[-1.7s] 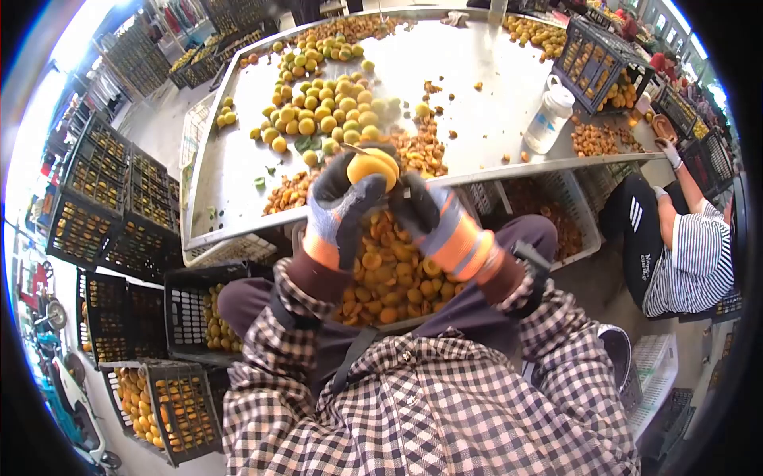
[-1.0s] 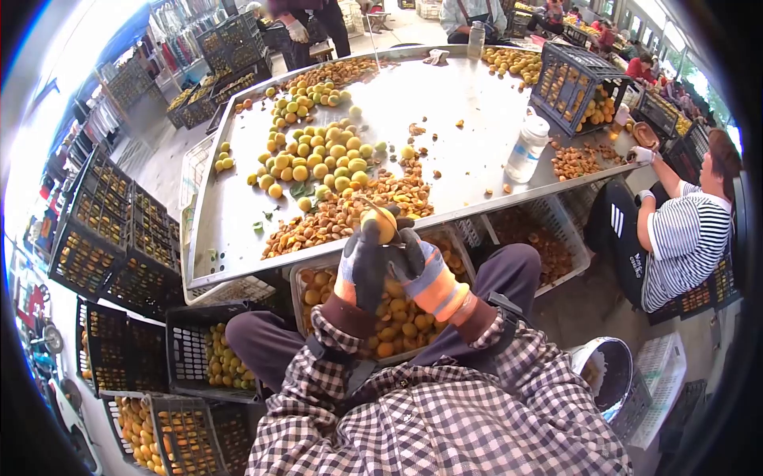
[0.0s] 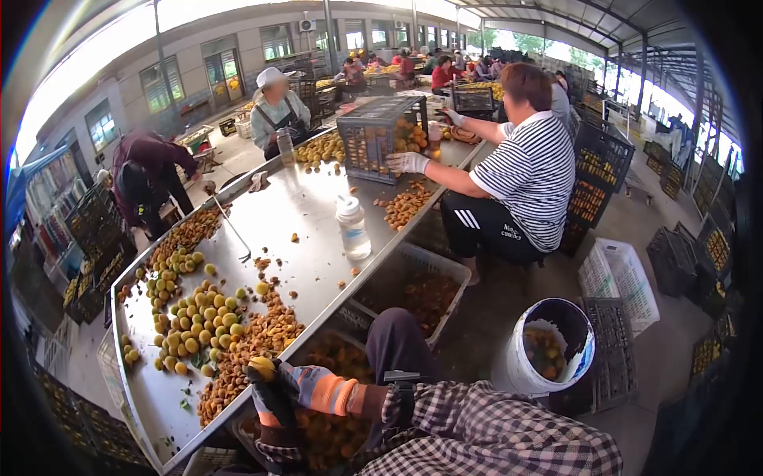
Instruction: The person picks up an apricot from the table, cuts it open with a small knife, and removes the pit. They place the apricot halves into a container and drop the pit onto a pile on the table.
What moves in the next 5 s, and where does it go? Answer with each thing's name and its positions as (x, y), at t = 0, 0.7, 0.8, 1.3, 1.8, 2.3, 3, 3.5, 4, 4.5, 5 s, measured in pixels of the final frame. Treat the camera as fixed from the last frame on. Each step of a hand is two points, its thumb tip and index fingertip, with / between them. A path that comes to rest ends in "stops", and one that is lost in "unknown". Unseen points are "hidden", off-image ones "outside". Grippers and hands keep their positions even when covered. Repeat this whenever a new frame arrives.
small curved knife: hidden hidden hidden hidden (268, 396) (276, 387) (292, 352) (298, 343) (304, 340) (300, 329) (318, 332)
yellow-orange apricot: (261, 368) (270, 352) (278, 352) (268, 377) (268, 395) (270, 394) (280, 405) (296, 408) (301, 408) (278, 399) (261, 441)
left hand: (248, 368)/(272, 365) (267, 347)/(269, 330) (280, 354)/(283, 335) (265, 379)/(255, 357) (275, 400)/(257, 374) (281, 415)/(260, 390) (285, 408)/(281, 397) (310, 410)/(295, 392) (314, 407)/(296, 394) (281, 392)/(278, 385) (262, 439)/(258, 432)
right hand: (288, 387)/(275, 365) (299, 373)/(285, 342) (301, 375)/(287, 348) (283, 394)/(268, 370) (284, 411)/(268, 383) (285, 411)/(273, 389) (280, 367)/(278, 363) (284, 357)/(275, 351) (293, 342)/(291, 352) (290, 329)/(287, 344) (312, 342)/(310, 346)

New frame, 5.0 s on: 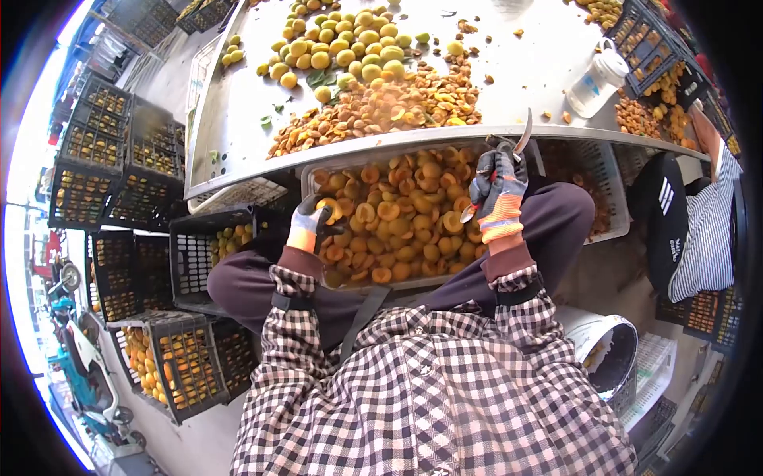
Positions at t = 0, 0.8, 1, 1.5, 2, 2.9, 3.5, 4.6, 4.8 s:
left hand: (331, 208)/(332, 197) (358, 201)/(359, 198) (354, 198)/(352, 195) (362, 206)/(346, 193) (377, 267)/(363, 254) (388, 241)/(386, 224) (396, 236)/(397, 213) (389, 248)/(387, 252) (389, 260)/(380, 259)
right hand: (501, 150)/(495, 153) (499, 151)/(492, 150) (502, 151)/(497, 153) (424, 188)/(425, 180) (385, 202)/(387, 186) (471, 197)/(474, 195) (456, 214)/(461, 200) (412, 241)/(416, 218) (416, 238)/(410, 227)

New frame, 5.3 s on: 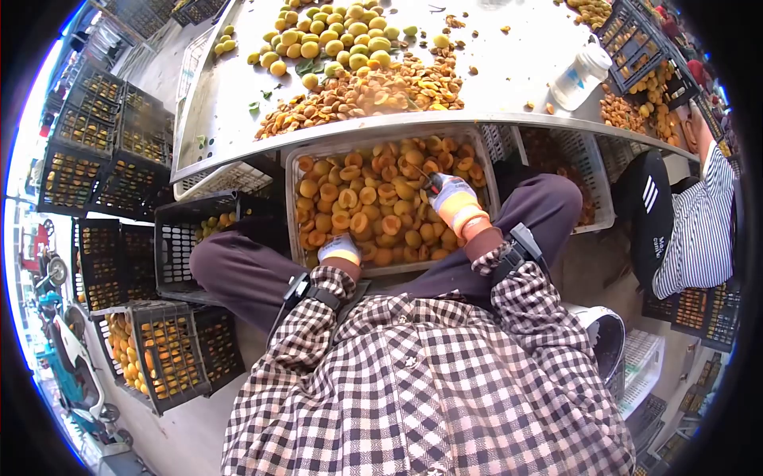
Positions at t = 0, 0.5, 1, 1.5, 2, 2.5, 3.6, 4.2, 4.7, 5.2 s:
small curved knife: hidden hidden hidden (459, 114) (466, 54) (494, 52) (488, 44) (442, 47) (406, 94) (385, 102)
yellow-orange apricot: hidden hidden hidden hidden hidden hidden hidden (383, 16) (361, 74) (343, 86)
left hand: (362, 248)/(348, 243) (362, 198)/(363, 178) (361, 200)/(366, 186) (314, 128)/(317, 122) (321, 44)/(325, 34) (355, 23)/(355, 12) (355, 10)/(358, 4) (401, 28)/(397, 10) (382, 95)/(385, 56) (370, 107)/(366, 75)
right hand: (427, 190)/(430, 186) (408, 195)/(401, 185) (417, 176)/(414, 172) (450, 137)/(450, 127) (456, 72)/(453, 63) (476, 61)/(473, 55) (472, 53)/(469, 42) (443, 68)/(442, 58) (418, 128)/(417, 98) (391, 143)/(387, 117)

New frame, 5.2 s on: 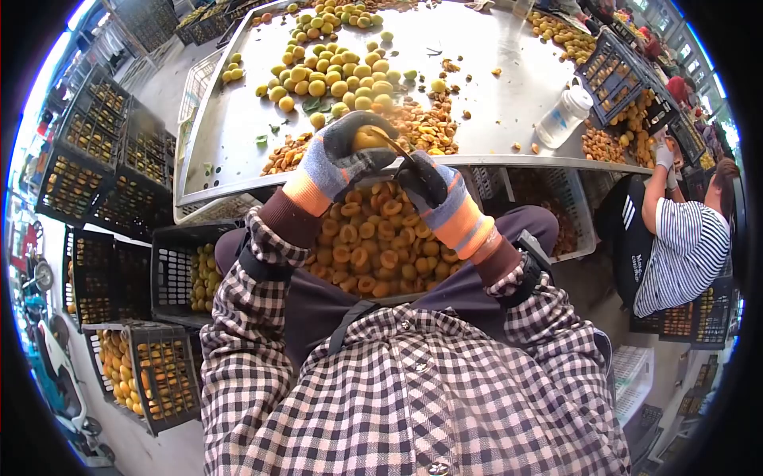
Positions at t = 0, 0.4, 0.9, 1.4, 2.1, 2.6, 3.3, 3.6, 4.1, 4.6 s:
small curved knife: (402, 155) (404, 168) (418, 148) (414, 160) (410, 177) (417, 184) (409, 191) (422, 190) (432, 223) (439, 214)
yellow-orange apricot: (371, 140) (378, 152) (395, 134) (403, 156) (405, 168) (406, 170) (406, 184) (399, 200) (358, 207) (380, 224)
left hand: (393, 161)/(390, 132) (398, 171)/(399, 139) (404, 146)/(410, 119) (405, 159)/(416, 141) (392, 157)/(423, 163) (412, 166)/(417, 163) (408, 186)/(407, 165) (394, 198)/(398, 169) (363, 211)/(368, 187) (386, 228)/(390, 207)
right hand: (405, 190)/(403, 168) (404, 199)/(401, 178) (405, 184)/(402, 155) (405, 193)/(408, 164) (402, 199)/(406, 189) (415, 203)/(419, 185) (404, 213)/(409, 178) (410, 210)/(415, 181) (419, 231)/(425, 235) (424, 218)/(430, 215)

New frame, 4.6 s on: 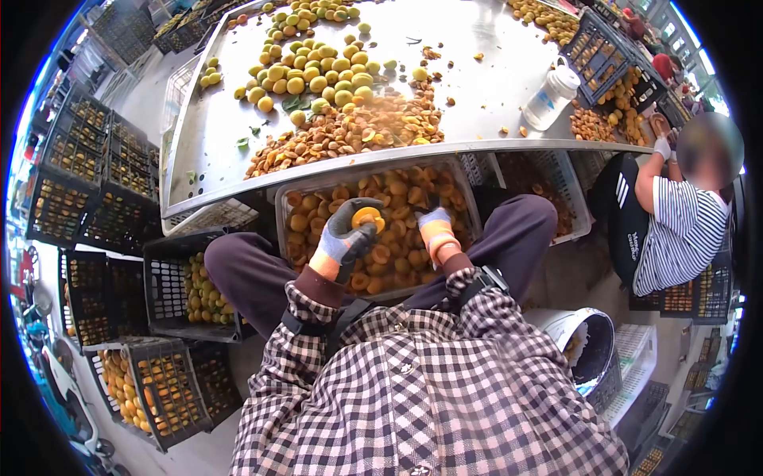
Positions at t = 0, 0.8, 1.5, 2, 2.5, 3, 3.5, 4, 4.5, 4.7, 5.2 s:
small curved knife: (429, 205) (481, 168) (453, 94) (432, 49) (374, 90) (408, 101) (442, 159) (443, 175) (444, 190) (436, 169) (381, 66)
yellow-orange apricot: (367, 220) (404, 246) (393, 171) (345, 120) hidden hidden hidden hidden hidden hidden hidden
left hand: (374, 223)/(377, 201) (420, 253)/(419, 236) (402, 175)/(400, 151) (336, 102)/(342, 106) (360, 95)/(360, 90) (391, 125)/(391, 106) (390, 185)/(396, 177) (356, 215)/(362, 203) (348, 200)/(355, 186) (331, 164)/(340, 152) (311, 110)/(316, 99)
right hand: (414, 210)/(420, 206) (453, 181)/(441, 166) (434, 91)/(425, 95) (417, 48)/(410, 52) (359, 105)/(367, 101) (392, 126)/(396, 119) (450, 186)/(446, 169) (463, 202)/(457, 196) (461, 202)/(455, 193) (454, 194)/(441, 181) (384, 81)/(384, 77)

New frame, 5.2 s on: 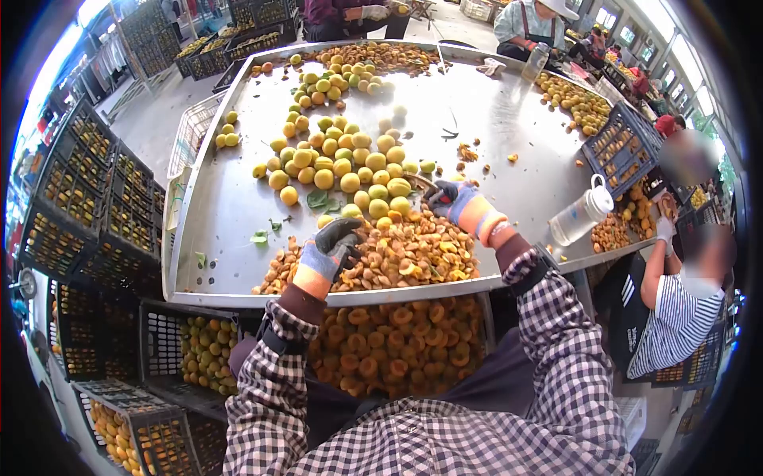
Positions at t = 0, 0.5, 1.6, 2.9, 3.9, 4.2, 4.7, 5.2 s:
small curved knife: (429, 184) (404, 169) (395, 161) (289, 171) hidden hidden hidden hidden
round yellow apricot: hidden hidden hidden (279, 226) (238, 263) stops
left hand: (353, 239)/(358, 223) (353, 236)/(359, 220) (354, 248)/(359, 230) (326, 229)/(325, 211) (331, 230)/(331, 212) (334, 233)/(333, 215) (333, 231)/(332, 210) (325, 213)/(319, 200)
right hand: (431, 206)/(431, 197) (402, 188)/(412, 180) (391, 172)/(405, 166) (299, 183)/(302, 177) (314, 137)/(305, 130) (283, 176)/(274, 164) (304, 170)/(297, 163) (320, 156)/(313, 141)

